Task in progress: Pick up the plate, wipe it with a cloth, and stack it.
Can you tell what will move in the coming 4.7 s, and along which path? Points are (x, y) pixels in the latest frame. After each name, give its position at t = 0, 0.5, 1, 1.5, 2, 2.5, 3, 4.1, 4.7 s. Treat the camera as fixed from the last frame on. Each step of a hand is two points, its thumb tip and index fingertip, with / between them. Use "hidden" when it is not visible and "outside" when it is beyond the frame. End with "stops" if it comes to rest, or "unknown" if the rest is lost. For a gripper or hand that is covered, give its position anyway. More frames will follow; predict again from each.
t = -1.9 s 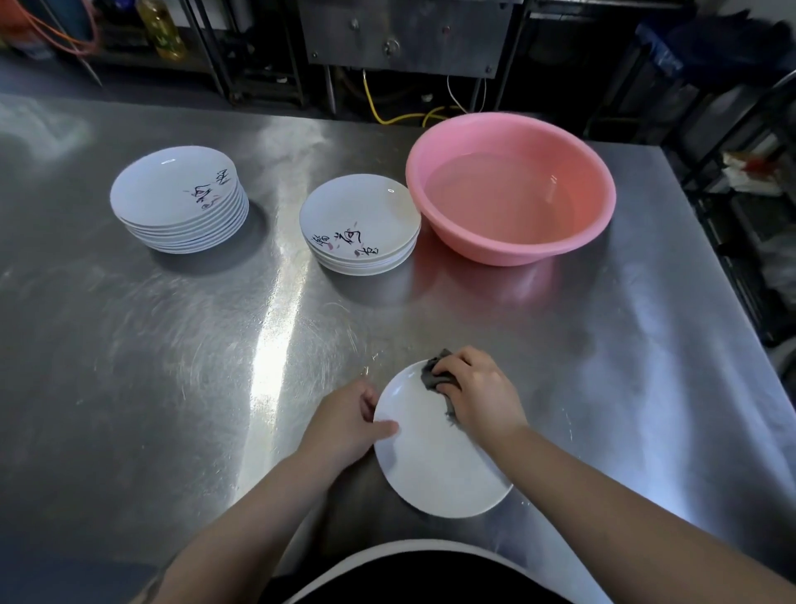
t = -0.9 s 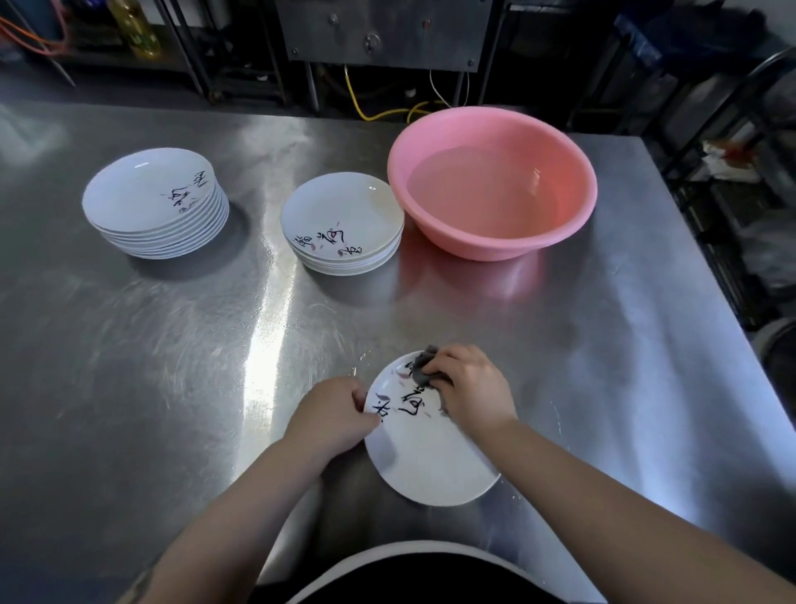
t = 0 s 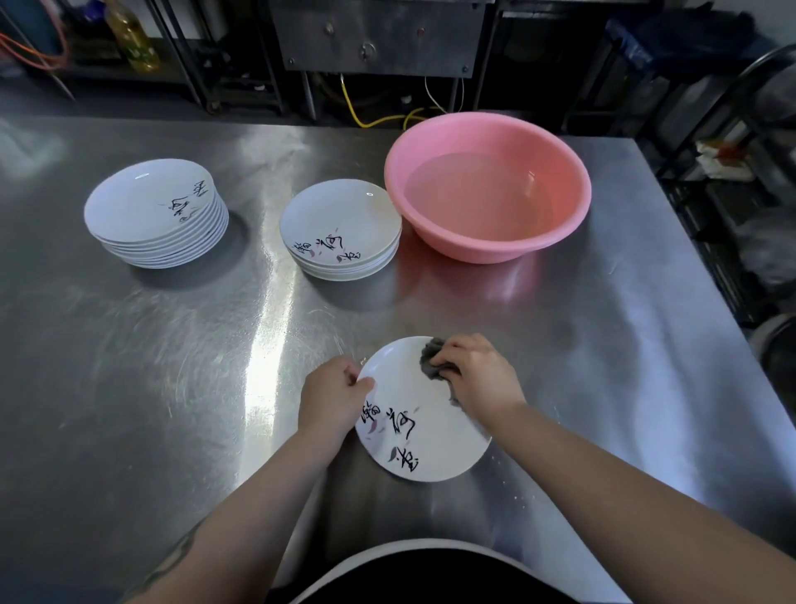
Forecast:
white plate with black calligraphy: (423, 408) (420, 407) (433, 391) (432, 387) (411, 357) (388, 358) (369, 351) (353, 351) (355, 257)
gray cleaning cloth: (434, 359) (433, 429) (438, 412) (453, 399) (468, 317) (464, 301) (380, 332) (422, 269) (379, 318)
left hand: (367, 379)/(362, 382) (356, 391)/(355, 396) (389, 457)/(382, 424) (408, 430)/(406, 410) (389, 335)/(378, 343) (378, 373)/(357, 319) (344, 349)/(324, 293) (318, 350)/(297, 285) (345, 284)/(316, 250)
right hand: (442, 369)/(431, 366) (438, 435)/(427, 426) (445, 420)/(434, 411) (457, 409)/(448, 398) (461, 293)/(460, 272) (455, 284)/(456, 262) (399, 345)/(383, 325) (422, 259)/(402, 240) (400, 329)/(384, 301)

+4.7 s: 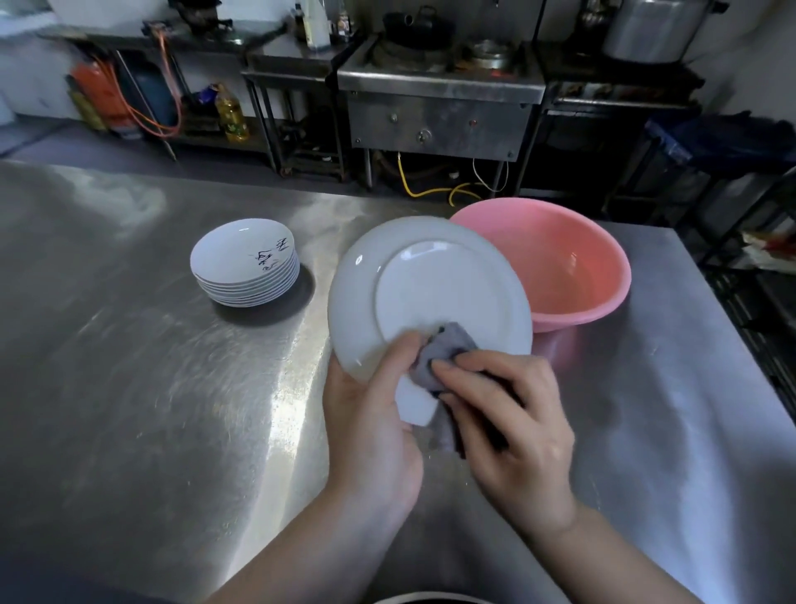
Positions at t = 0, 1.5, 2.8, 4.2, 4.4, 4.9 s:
white plate with black calligraphy: (429, 319) (445, 396) (419, 304) (447, 330) (439, 344) (371, 322)
gray cleaning cloth: (445, 370) (484, 276) (442, 335) (523, 363) (496, 384) (472, 353)
left hand: (422, 339)/(396, 310) (424, 371)/(400, 283) (379, 294)/(327, 259) (448, 376)/(382, 301) (416, 343)/(381, 318) (347, 356)/(308, 300)
right hand: (461, 381)/(450, 356) (483, 272)/(463, 257) (455, 353)/(440, 327) (509, 345)/(512, 349) (483, 362)/(481, 376) (452, 346)/(461, 319)

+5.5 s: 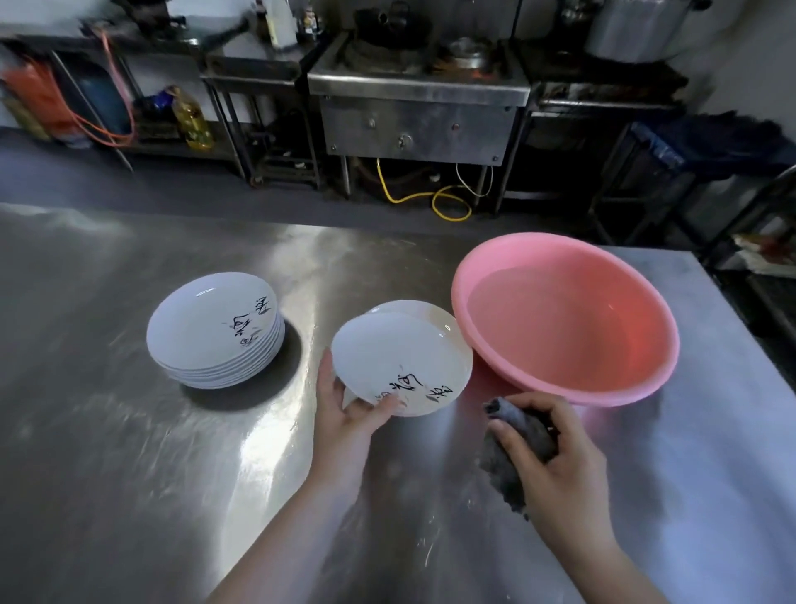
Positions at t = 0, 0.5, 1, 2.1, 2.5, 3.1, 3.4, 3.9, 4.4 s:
white plate with black calligraphy: (213, 320) (213, 320) (213, 320) (204, 316) (253, 423) outside outside (463, 598) (446, 577)
gray cleaning cloth: (514, 447) (483, 437) (389, 417) (294, 404) (396, 471) outside outside outside (450, 520)
left hand: (398, 404)/(341, 345) (422, 404)/(357, 345) (273, 405)/(253, 374) (173, 354)/(146, 325) (195, 461)/(172, 419) outside/(382, 585) outside/(406, 535) outside/(415, 553) (401, 547)/(409, 496)
right hand: (494, 429)/(509, 405) (461, 425)/(472, 404) (367, 413)/(375, 394) (279, 398)/(277, 384) (376, 456)/(383, 439) (520, 600)/(530, 584) (462, 598)/(462, 571) outside (473, 552)/(454, 532)

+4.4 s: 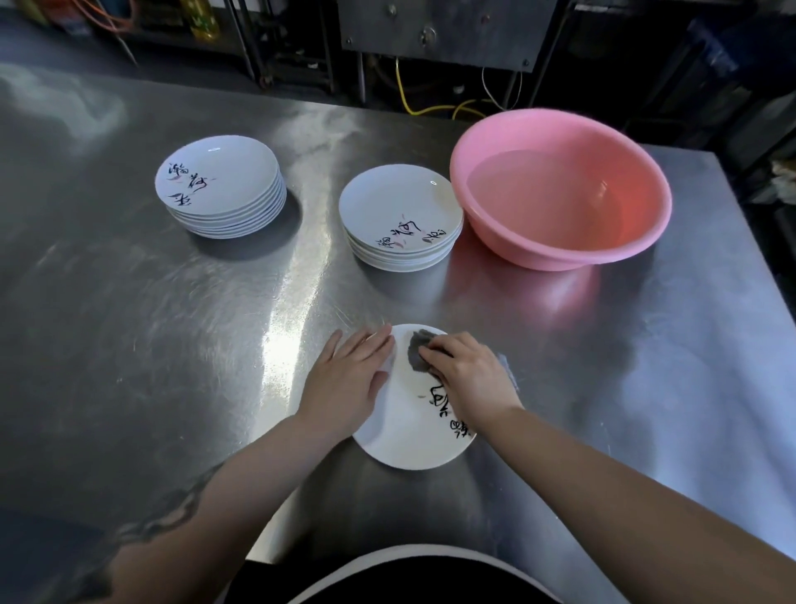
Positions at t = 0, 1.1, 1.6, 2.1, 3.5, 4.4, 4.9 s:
white plate with black calligraphy: (417, 396) (426, 394) (422, 394) (417, 398) (405, 399) stops
gray cleaning cloth: (424, 352) (456, 398) (459, 398) (450, 396) (438, 409) stops
left hand: (380, 369)/(390, 334) (408, 458)/(386, 411) (411, 464)/(392, 416) (392, 463)/(385, 421) (412, 477)/(396, 424) (407, 477)/(389, 426) (394, 471)/(376, 417)
right hand: (441, 378)/(427, 361) (469, 420)/(463, 407) (466, 419)/(464, 406) (461, 416)/(457, 404) (447, 431)/(441, 419) (443, 429)/(436, 421) (449, 420)/(442, 409)

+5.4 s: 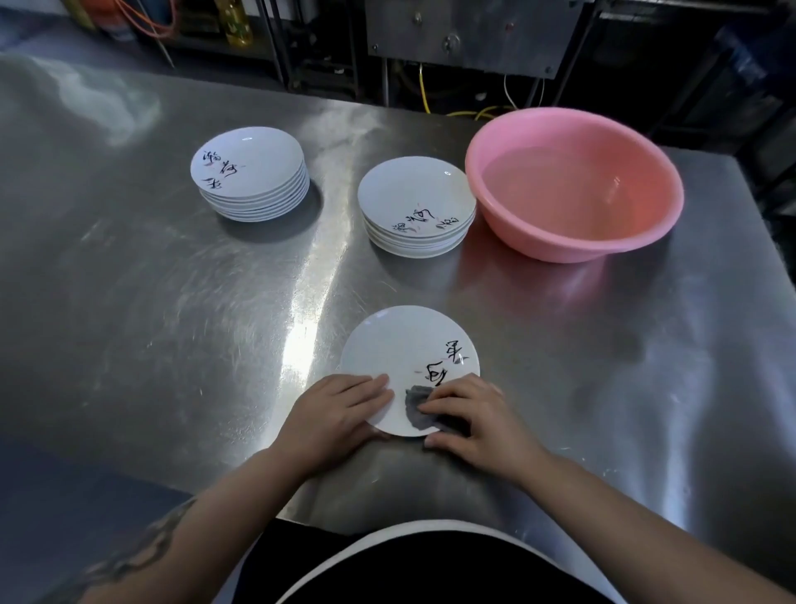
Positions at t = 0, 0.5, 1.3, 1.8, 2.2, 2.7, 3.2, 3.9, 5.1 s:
white plate with black calligraphy: (409, 371) (425, 333) (419, 321) (408, 320) (422, 330) (428, 328) (399, 253) (417, 246) (453, 263)
gray cleaning cloth: (424, 408) (489, 324) (516, 301) (432, 220) (452, 215) (456, 214) (525, 232) (537, 224) (532, 166)
left hand: (392, 412)/(388, 393) (411, 343)/(408, 309) (390, 333)/(364, 252) (395, 312)/(378, 220) (406, 320)/(391, 215) (401, 318)/(385, 215) (358, 243)/(310, 175) (388, 221)/(342, 155) (439, 257)/(422, 151)
right hand: (423, 441)/(420, 409) (455, 335)/(461, 328) (498, 263)/(490, 260) (436, 236)/(427, 218) (443, 220)/(434, 204) (440, 218)/(442, 205) (514, 234)/(514, 223) (511, 226)/(518, 211) (509, 165)/(507, 155)

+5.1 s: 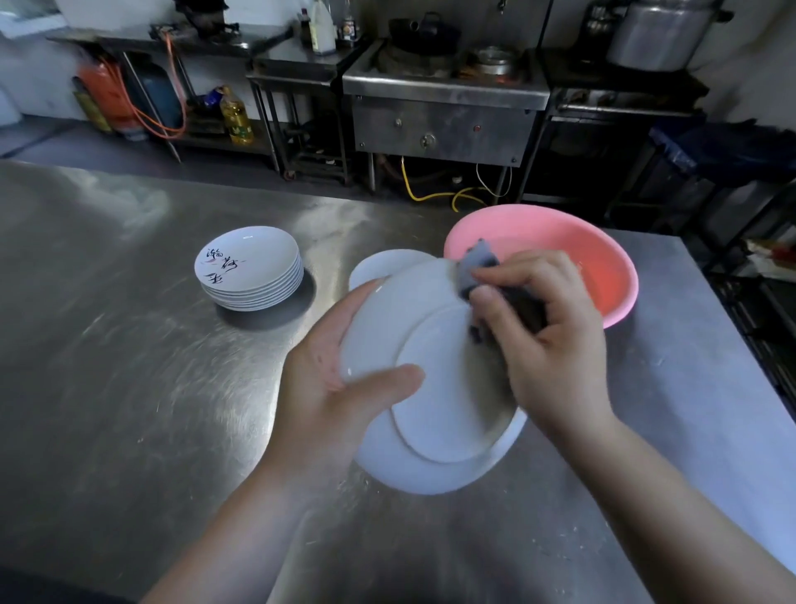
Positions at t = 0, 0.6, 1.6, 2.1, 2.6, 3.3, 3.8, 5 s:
white plate with black calligraphy: (433, 375) (427, 380) (409, 310) (417, 321) (426, 386) (417, 384) (408, 396) (396, 448)
gray cleaning cloth: (493, 291) (478, 288) (526, 336) (478, 343) (501, 336) (495, 394) (473, 420) (392, 412)
left hand: (420, 371)/(403, 283) (405, 368)/(389, 285) (365, 310)/(324, 266) (382, 322)/(322, 287) (407, 385)/(384, 306) (410, 404)/(398, 351) (401, 393)/(369, 379) (345, 464)/(354, 419)
right hand: (475, 290)/(472, 284) (464, 287)/(457, 280) (516, 320)/(513, 319) (464, 349)/(459, 340) (493, 326)/(495, 317) (467, 384)/(469, 386) (457, 408)/(453, 404) (395, 422)/(385, 415)

